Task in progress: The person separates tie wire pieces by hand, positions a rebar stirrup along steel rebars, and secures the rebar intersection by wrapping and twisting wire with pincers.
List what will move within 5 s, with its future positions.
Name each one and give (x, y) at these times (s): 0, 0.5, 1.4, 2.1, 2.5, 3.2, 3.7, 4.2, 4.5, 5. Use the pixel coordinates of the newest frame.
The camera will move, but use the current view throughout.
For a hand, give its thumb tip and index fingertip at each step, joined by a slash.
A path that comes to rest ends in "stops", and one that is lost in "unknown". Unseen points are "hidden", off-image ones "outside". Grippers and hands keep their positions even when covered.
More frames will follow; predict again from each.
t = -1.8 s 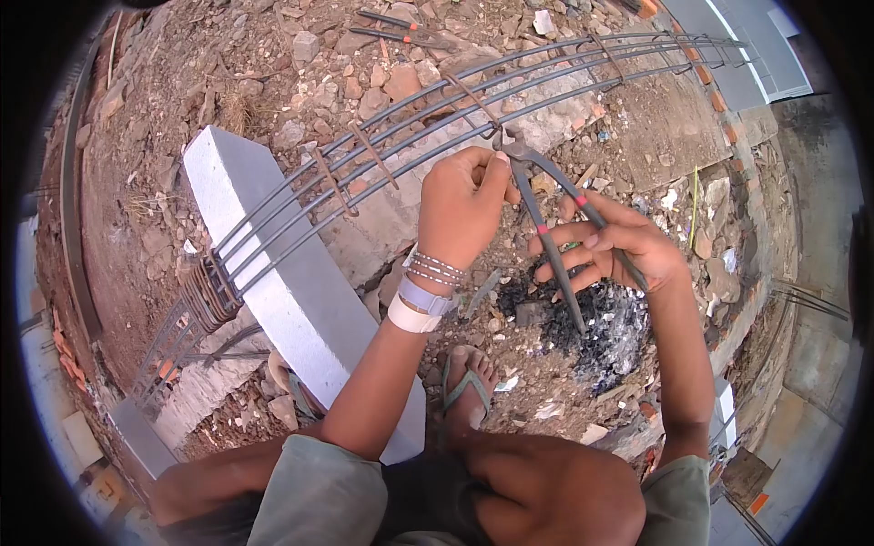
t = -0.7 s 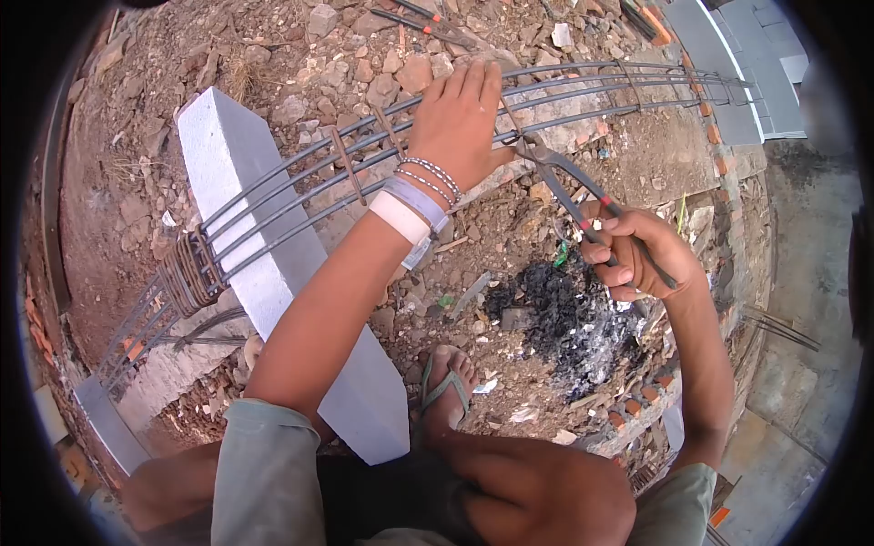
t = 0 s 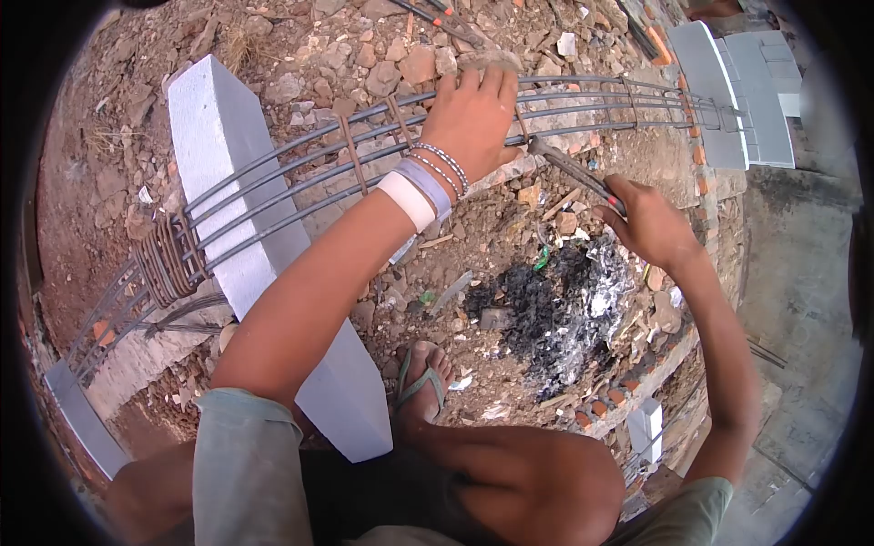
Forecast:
long steel pincers with red bands: (595, 186) (591, 182) (572, 234) (578, 221) (586, 220) (594, 209) (558, 237) (565, 210) (542, 238) (502, 257)
left hand: (510, 143)/(509, 74) (510, 142)/(512, 72) (512, 153)/(515, 74) (517, 152)/(516, 74) (516, 153)/(519, 74) (509, 150)/(509, 76) (512, 150)/(506, 75) (509, 149)/(507, 76) (511, 148)/(508, 77) (530, 165)/(510, 79)
right hand: (604, 211)/(616, 196) (600, 204)/(607, 185) (583, 273)/(570, 275) (593, 260)/(594, 275) (593, 281)/(610, 256) (607, 242)/(636, 238) (587, 274)/(545, 283) (575, 241)/(595, 244) (546, 285)/(558, 279) (510, 286)/(505, 267)

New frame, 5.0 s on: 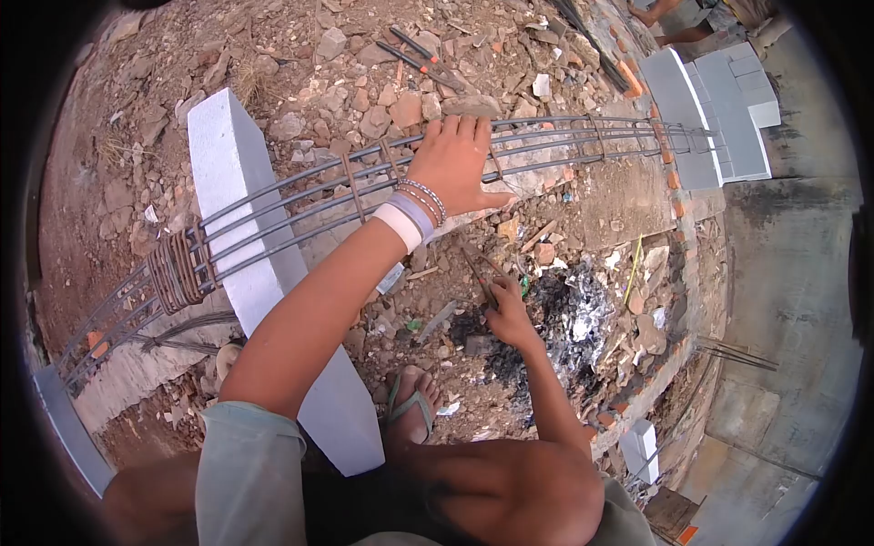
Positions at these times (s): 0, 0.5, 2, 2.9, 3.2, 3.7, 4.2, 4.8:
long steel pincers with red bands: (483, 284) (495, 266) (521, 247) (502, 243) (502, 249) (490, 355) (448, 375) (454, 341)
left hand: (502, 196)/(483, 122) (518, 188)/(480, 127) (468, 176)/(478, 124) (465, 166)/(475, 126) (465, 167)/(475, 126) (483, 182)/(477, 127) stops
right hand: (491, 311)/(486, 294) (497, 297)/(491, 276) (556, 289)/(545, 272) (542, 260)/(538, 252) (524, 255)/(536, 258) (508, 361)/(510, 370) (442, 366)/(427, 369) (432, 344)/(436, 342)

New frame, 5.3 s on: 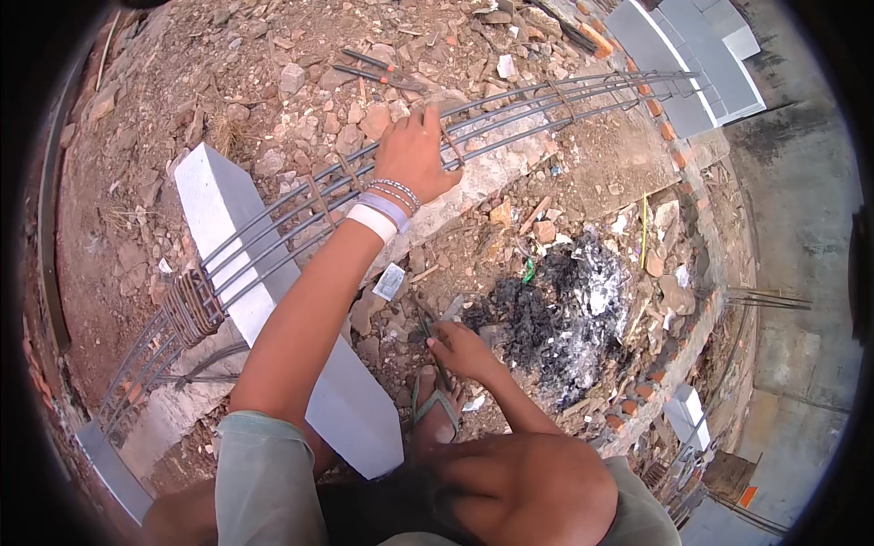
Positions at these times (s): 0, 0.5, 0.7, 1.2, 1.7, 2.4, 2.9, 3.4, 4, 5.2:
long steel pincers with red bands: (434, 341) (411, 379) stops
looped bundle of dark tie wire: (209, 367) (209, 367) (209, 367) (209, 367) (231, 394) (228, 472) (286, 411) (284, 403) (288, 403) (259, 418)
few thin strands of tie wire: hidden hidden hidden hidden hidden hidden hidden hidden (338, 372) (345, 348)
left hand: (456, 170)/(435, 115) (459, 180)/(433, 107) (410, 311)/(417, 241) (216, 386)/(202, 336) (232, 397)/(225, 393) (231, 440)/(224, 454) (265, 399)/(267, 401) (269, 389)/(275, 390) (267, 387)/(272, 382) (229, 411)/(229, 412)
right hand: (433, 342)/(439, 326) (438, 334)/(440, 316) (441, 339)/(441, 324) (447, 326)/(444, 314) (440, 335)/(436, 328) (284, 410)/(286, 402) (341, 355)/(337, 359) (335, 365)/(332, 368) (342, 364)/(343, 381) (391, 319)/(400, 339)

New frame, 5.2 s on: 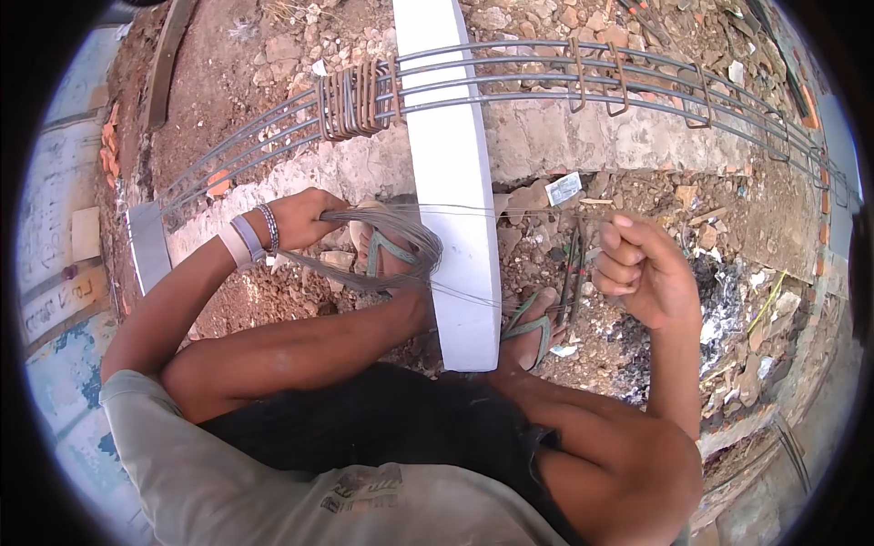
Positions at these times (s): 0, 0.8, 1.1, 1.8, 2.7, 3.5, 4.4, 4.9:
looped bundle of dark tie wire: (376, 246) (417, 262) (432, 269) (375, 243) (331, 258) (321, 254) stops
few thin strands of tie wire: (553, 216) (690, 261) (651, 249) (700, 344) hidden hidden hidden (708, 343)
left hand: (334, 225)/(332, 227) (321, 264)/(330, 252) (346, 278)/(346, 284) (281, 263)/(302, 239) (298, 272)/(298, 262) unknown
right hand: (624, 216)/(622, 241) (669, 342)/(621, 283) (560, 337)/(554, 312) (611, 410)/(598, 404) unknown

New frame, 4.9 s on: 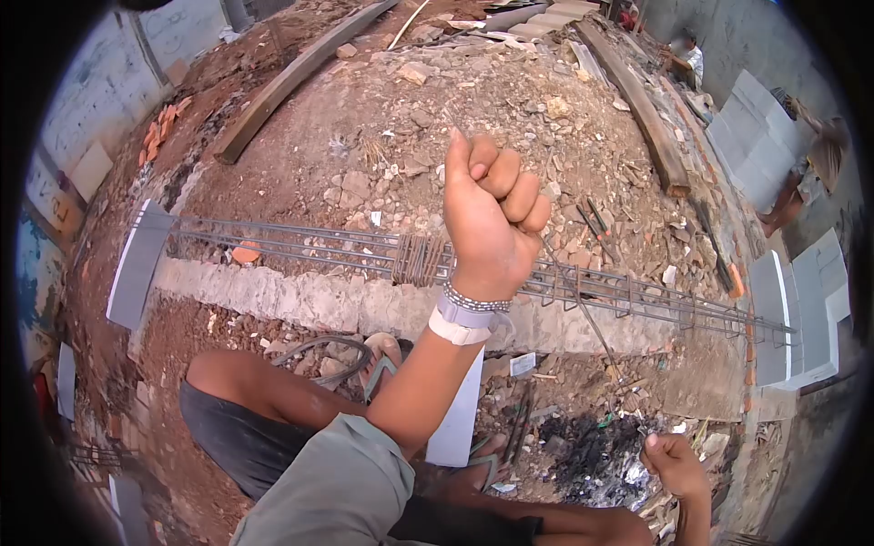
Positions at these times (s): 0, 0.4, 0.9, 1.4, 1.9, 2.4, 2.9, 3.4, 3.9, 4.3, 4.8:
few thin strands of tie wire: (591, 325) (577, 318) (607, 331) (575, 308) (621, 354) (617, 364) (614, 369) (622, 372) (613, 383) (618, 385) (622, 396)
left hand: (446, 130)/(474, 169) (418, 121)/(446, 168) (434, 128)/(457, 195) (495, 163)/(521, 164) (613, 267)/(636, 265) (609, 304)/(632, 308) (619, 325)/(631, 344) (625, 347)/(620, 351) (621, 358)/(616, 366) (622, 362)/(618, 368) (626, 393)/(619, 392)
right hand: (650, 437)/(656, 469) (658, 440)/(653, 466) (693, 431)/(688, 454) (654, 482)/(646, 480) (638, 401)/(613, 414) (627, 382)/(616, 380) (628, 378)/(612, 381) (630, 377)/(614, 383) (618, 387)/(604, 389) (630, 384)/(611, 379) (634, 385)/(613, 383)

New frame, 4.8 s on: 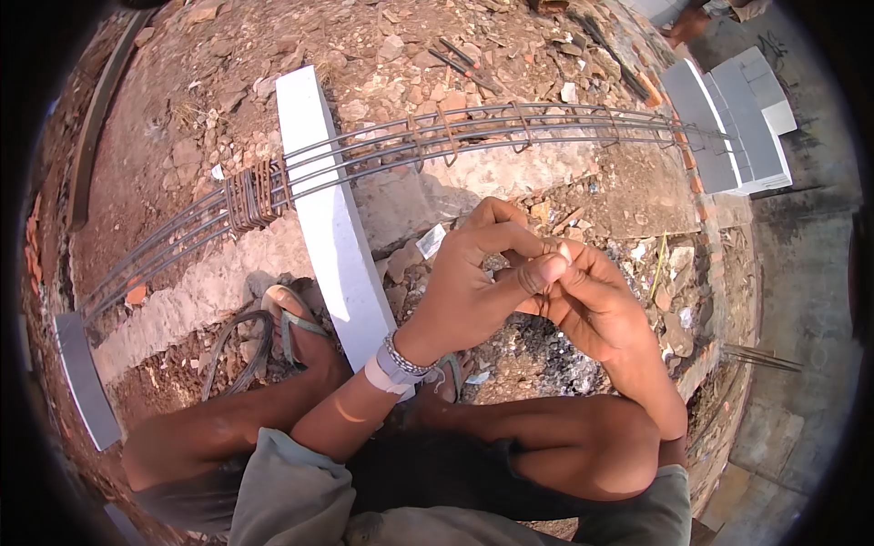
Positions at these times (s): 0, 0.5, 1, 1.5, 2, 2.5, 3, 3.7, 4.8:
few thin strands of tie wire: (552, 273) (536, 260) (546, 267) (531, 267) (539, 273) (535, 264) (526, 267) (534, 261) (547, 269)
left hand: (555, 271)/(544, 270) (531, 238)/(515, 247) (546, 258)/(525, 261) (530, 243)/(526, 239) (541, 254)/(534, 246) (519, 238)/(530, 235) (514, 236)/(515, 220) (522, 258)/(526, 242) (532, 265)/(537, 252)
right hand: (565, 251)/(531, 255) (559, 257)/(535, 256) (555, 254)/(540, 255) (543, 257)/(521, 264) (547, 258)/(525, 255) (543, 258)/(528, 270) (532, 266)/(519, 274) (544, 261)/(519, 263) (550, 262)/(544, 259)

